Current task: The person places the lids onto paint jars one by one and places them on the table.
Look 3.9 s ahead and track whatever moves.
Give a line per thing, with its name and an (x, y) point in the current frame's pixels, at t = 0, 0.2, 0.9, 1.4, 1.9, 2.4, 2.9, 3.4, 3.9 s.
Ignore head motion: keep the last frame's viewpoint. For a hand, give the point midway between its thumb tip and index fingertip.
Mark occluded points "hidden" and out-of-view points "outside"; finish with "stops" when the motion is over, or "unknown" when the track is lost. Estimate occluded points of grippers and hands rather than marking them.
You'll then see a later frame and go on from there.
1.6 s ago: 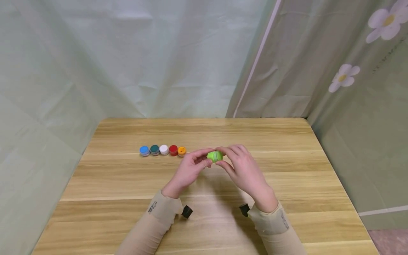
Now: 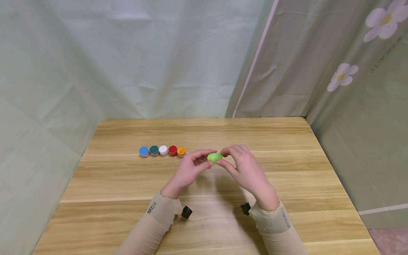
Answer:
light green paint jar with lid: (215, 158) (215, 159) (214, 158) (214, 158) (216, 160) (215, 160) (215, 159) (204, 152) (193, 151)
left hand: (208, 158) (208, 159) (207, 157) (205, 155) (209, 160) (209, 161) (208, 161) (199, 152) (187, 151)
right hand: (212, 159) (213, 160) (212, 156) (209, 159) (212, 161) (211, 159) (210, 158) (217, 149) (216, 151)

